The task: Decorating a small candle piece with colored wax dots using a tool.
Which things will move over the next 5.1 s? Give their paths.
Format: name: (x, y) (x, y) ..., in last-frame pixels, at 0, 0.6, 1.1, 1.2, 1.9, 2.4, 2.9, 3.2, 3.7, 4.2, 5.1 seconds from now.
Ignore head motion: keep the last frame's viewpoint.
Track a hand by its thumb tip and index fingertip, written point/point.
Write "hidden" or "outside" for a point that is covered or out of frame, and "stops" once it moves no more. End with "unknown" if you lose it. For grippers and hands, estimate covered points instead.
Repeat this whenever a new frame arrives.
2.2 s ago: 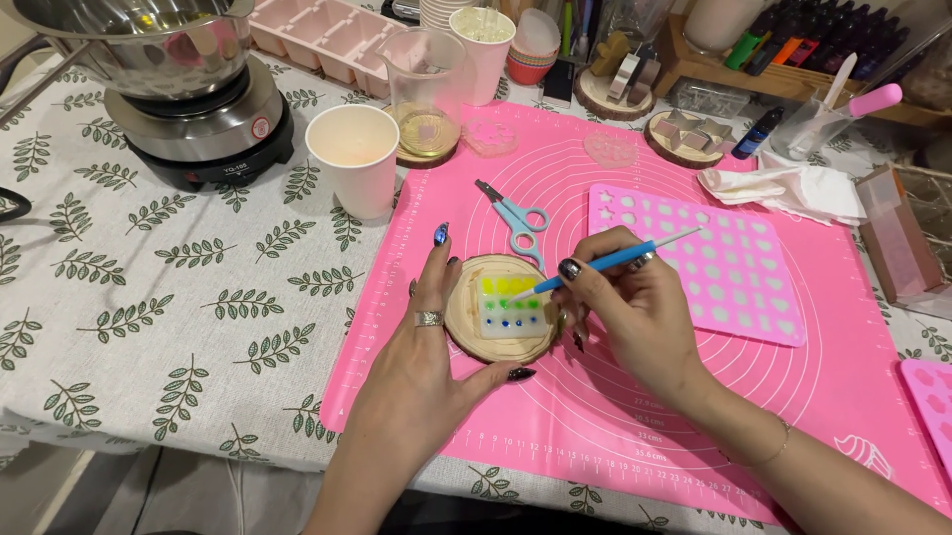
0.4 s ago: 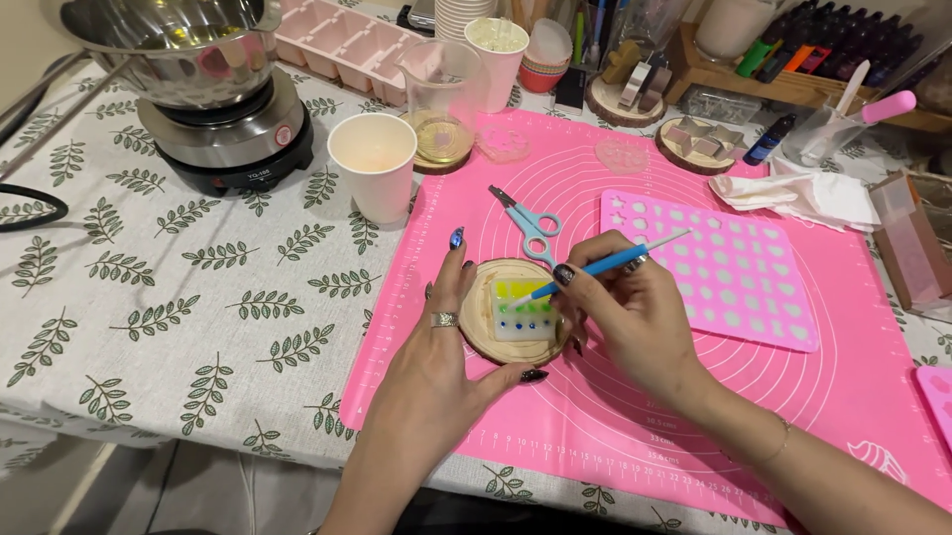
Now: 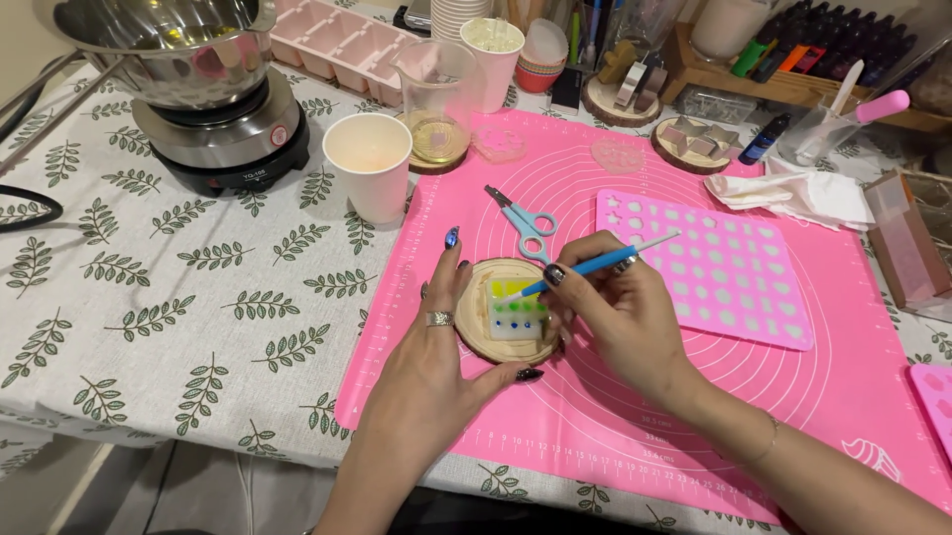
blue dotting tool with white tip: (591, 266) (601, 264) (602, 256) (605, 250) (628, 248) (630, 259) (630, 262) (630, 263) (621, 274) (593, 285) (590, 285)
white paper cup of peach wax: (369, 166) (369, 166) (369, 166) (369, 166) (369, 166) (355, 167) (385, 240) (384, 240) (403, 250) stops
left hand: (522, 369)/(444, 242) (523, 370)/(444, 239) (524, 366)/(444, 237) (524, 367)/(444, 239) (378, 243)/(269, 172) (386, 208)/(308, 145) (403, 279)/(349, 187) (412, 290)/(352, 197) (424, 295)/(376, 220) (436, 353)/(373, 294) (470, 381)/(427, 306)
right hand: (562, 275)/(558, 274) (569, 275)/(568, 273) (583, 261)/(580, 259) (590, 254)/(586, 256) (628, 237)/(625, 251) (621, 257)/(620, 257) (623, 259)/(619, 258) (624, 259)/(618, 258) (606, 275)/(588, 275) (575, 290)/(551, 289) (569, 291)/(549, 290)

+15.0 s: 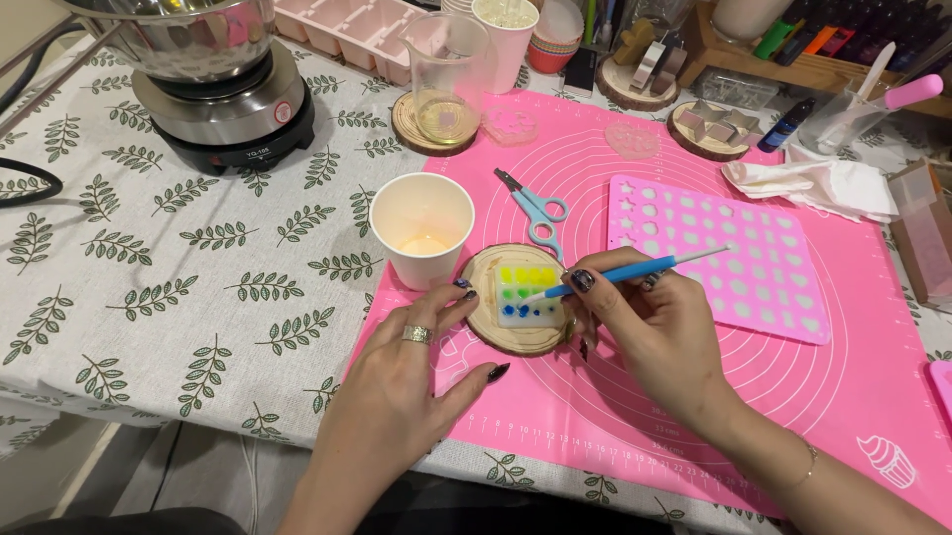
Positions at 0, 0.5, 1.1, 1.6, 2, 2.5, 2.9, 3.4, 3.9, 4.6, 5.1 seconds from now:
blue dotting tool with white tip: (617, 275) (630, 271) (630, 272) (626, 274) (642, 264) (641, 262) (630, 270) stops
left hand: (489, 372)/(445, 283) (488, 372)/(443, 284) (487, 373)/(445, 285) (489, 372)/(447, 285) (489, 373)/(445, 284) (489, 373)/(444, 285) (488, 372)/(444, 283) (488, 374)/(444, 285) (488, 373)/(444, 286) (489, 375)/(456, 289) (506, 370)/(465, 281)
right hand: (589, 282)/(571, 281) (601, 275)/(585, 277) (603, 277)/(586, 279) (598, 280)/(582, 282) (617, 268)/(600, 274) (614, 268)/(597, 274) (605, 273)/(587, 276) stops

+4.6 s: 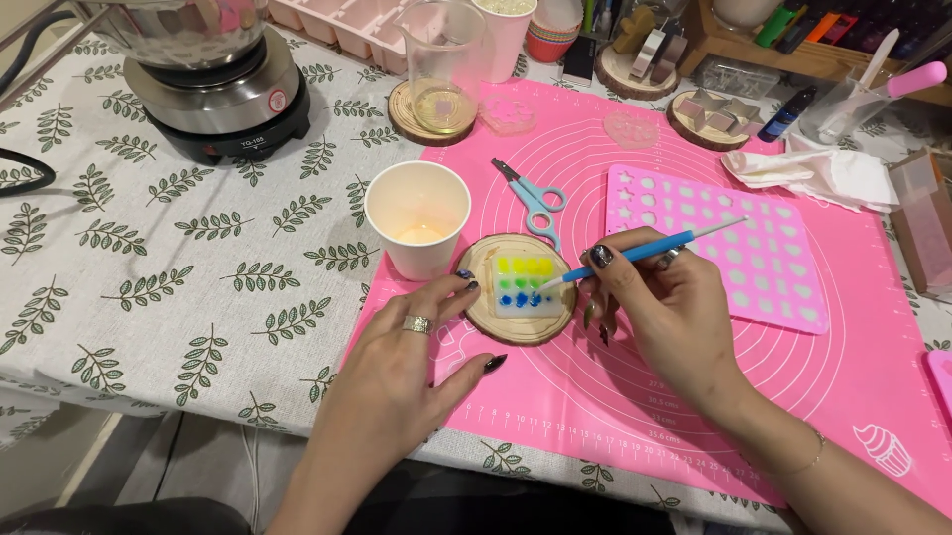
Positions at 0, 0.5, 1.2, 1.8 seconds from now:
left hand: (487, 364)/(454, 278) (504, 359)/(464, 271) (506, 361)/(470, 286) (503, 364)/(468, 291)

